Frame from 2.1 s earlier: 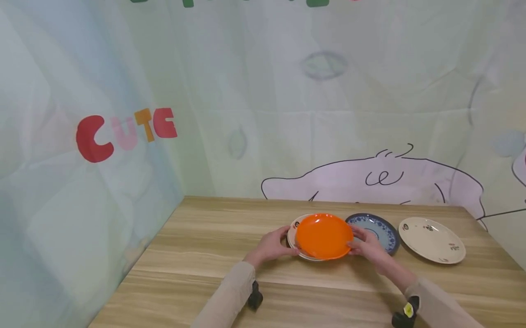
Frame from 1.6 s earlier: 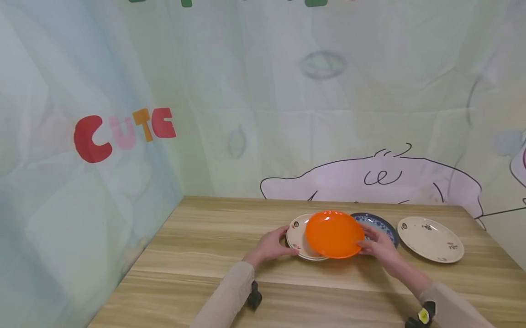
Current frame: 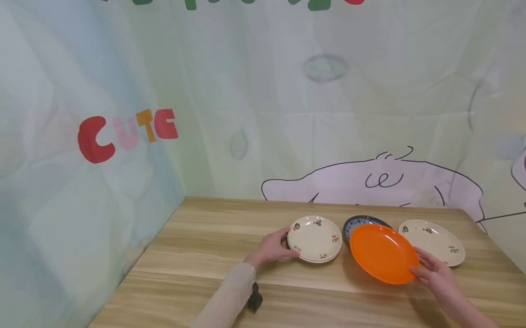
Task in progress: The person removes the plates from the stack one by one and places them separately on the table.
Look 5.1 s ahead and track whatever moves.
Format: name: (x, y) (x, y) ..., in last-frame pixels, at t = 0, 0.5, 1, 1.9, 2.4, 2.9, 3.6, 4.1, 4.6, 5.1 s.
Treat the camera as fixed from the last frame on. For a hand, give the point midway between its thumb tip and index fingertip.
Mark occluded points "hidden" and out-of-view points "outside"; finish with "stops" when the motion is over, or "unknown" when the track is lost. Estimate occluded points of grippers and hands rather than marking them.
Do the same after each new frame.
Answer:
orange plate: (384, 253) (394, 268) (396, 277) (395, 288) (396, 289) (397, 290) (397, 291) (393, 293) stops
right hand: (399, 255) (409, 268) (409, 276) (408, 285) (410, 285) (409, 284) (409, 287) (409, 289) (410, 282) (396, 260)

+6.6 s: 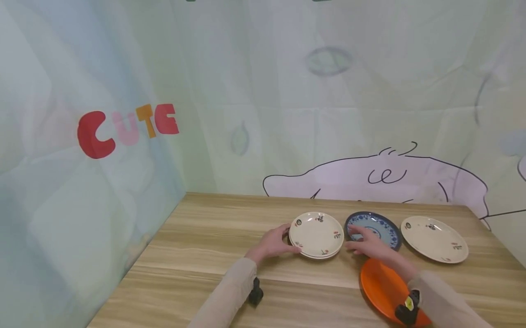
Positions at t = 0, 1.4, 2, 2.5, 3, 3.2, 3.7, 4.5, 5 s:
small round cream plate with cartoon prints: (316, 234) (315, 233) (315, 233) (313, 234) (311, 235) (310, 235) (305, 234) (287, 220) (271, 218)

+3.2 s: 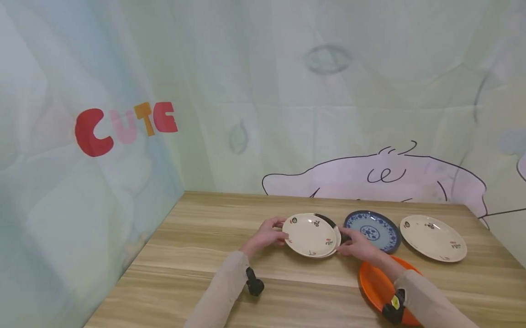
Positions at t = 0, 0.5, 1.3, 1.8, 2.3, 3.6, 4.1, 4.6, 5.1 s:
small round cream plate with cartoon prints: (309, 234) (304, 233) (287, 219) (271, 217) (262, 222) (257, 229) stops
left hand: (279, 227) (274, 224) (257, 213) (241, 213) (233, 218) (228, 225) (230, 227) stops

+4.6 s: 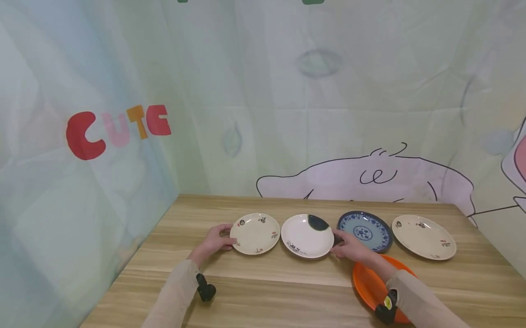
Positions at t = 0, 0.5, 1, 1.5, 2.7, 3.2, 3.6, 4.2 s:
left hand: (226, 231) (226, 232) (226, 222) (257, 222) (275, 229) stops

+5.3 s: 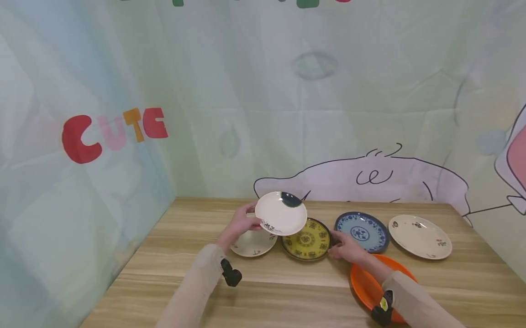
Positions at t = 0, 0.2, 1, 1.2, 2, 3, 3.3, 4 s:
white plate with dark green patch: (281, 213) (273, 210) (241, 207) (236, 209) (218, 215) (202, 227) stops
left hand: (251, 211) (243, 210) (211, 208) (206, 209) (189, 216) (173, 232) (171, 234) (173, 237)

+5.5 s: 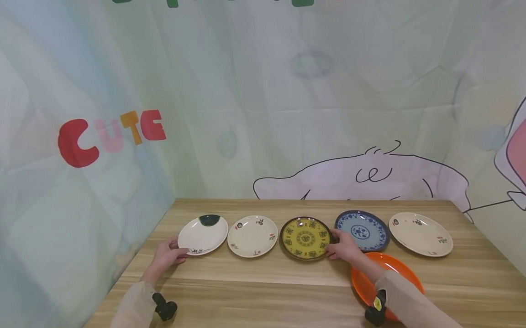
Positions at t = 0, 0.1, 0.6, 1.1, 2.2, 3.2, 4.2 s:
yellow patterned plate with dark rim: (306, 239) (306, 239) (306, 239) (302, 238) (262, 272) (246, 289) (245, 286)
right hand: (318, 238) (318, 238) (319, 236) (316, 237) (277, 262) (263, 276) (261, 273)

